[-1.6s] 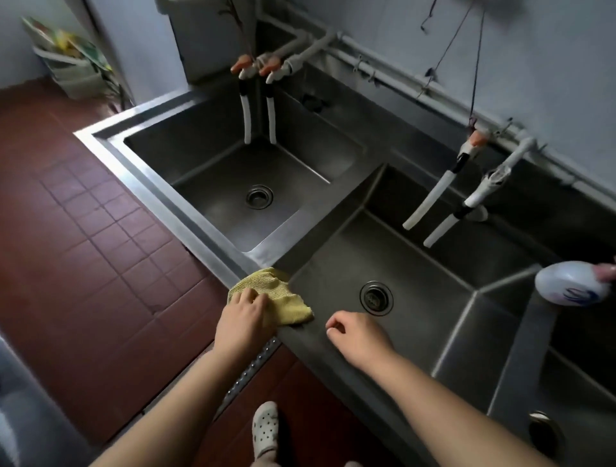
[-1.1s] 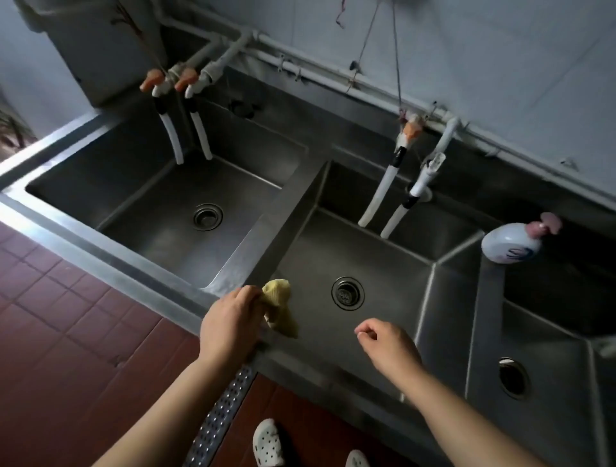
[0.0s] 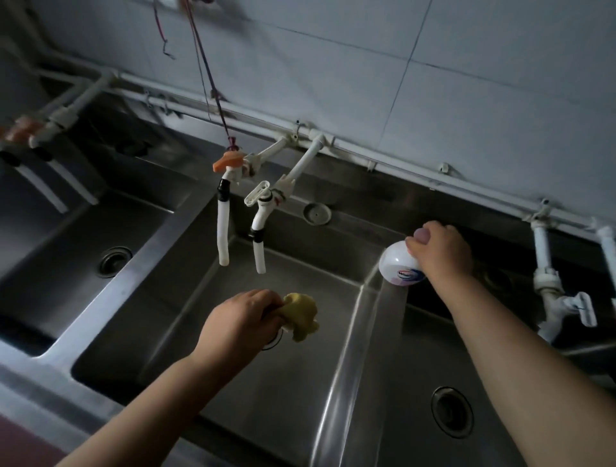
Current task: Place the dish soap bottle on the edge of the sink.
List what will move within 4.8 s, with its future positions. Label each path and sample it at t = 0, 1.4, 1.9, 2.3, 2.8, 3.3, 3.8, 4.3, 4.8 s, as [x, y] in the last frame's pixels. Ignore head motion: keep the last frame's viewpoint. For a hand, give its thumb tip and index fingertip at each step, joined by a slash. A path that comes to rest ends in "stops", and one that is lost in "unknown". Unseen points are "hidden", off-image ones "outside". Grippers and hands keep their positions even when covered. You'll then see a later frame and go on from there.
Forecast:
yellow cloth: [298, 314] outside hidden outside outside outside outside outside outside
white soap bottle with pink pump: [401, 262] hidden hidden hidden outside outside outside outside outside
left hand: [282, 317]/[284, 309] outside unknown

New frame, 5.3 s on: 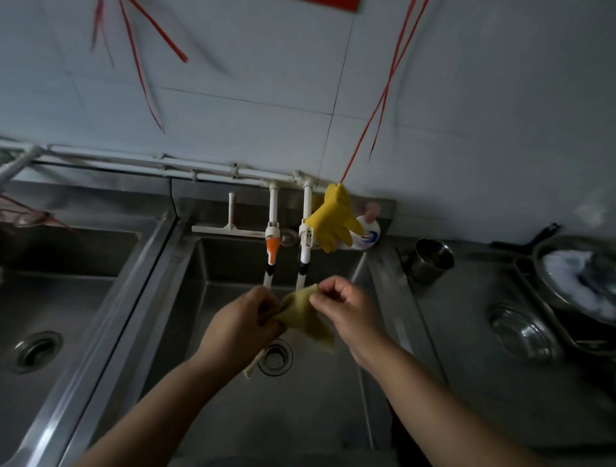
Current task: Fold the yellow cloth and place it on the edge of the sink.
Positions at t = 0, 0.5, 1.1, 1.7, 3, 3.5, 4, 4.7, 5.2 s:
yellow cloth: [301, 314] [267, 330] [154, 413] outside outside outside [23, 374] [269, 321] [386, 293]
left hand: [287, 324]/[281, 308] [242, 320]/[240, 319] [198, 323]/[193, 323] outside outside outside outside [246, 294]/[255, 287] [371, 309]/[373, 295]
right hand: [308, 296]/[309, 294] [292, 296]/[289, 296] [216, 319]/[215, 319] [91, 313]/[95, 304] outside outside [65, 320]/[73, 293] [309, 298]/[307, 287] [400, 282]/[408, 287]

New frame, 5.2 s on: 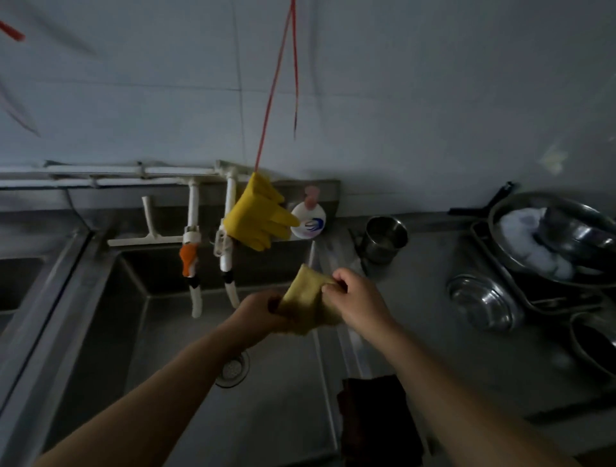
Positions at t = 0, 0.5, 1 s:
yellow cloth: [306, 300] [338, 265] [336, 266]
left hand: [292, 321]/[295, 303] [319, 252]/[314, 249] [316, 278]/[304, 266]
right hand: [322, 285]/[330, 291] [356, 254]/[357, 259] [358, 272]/[359, 268]

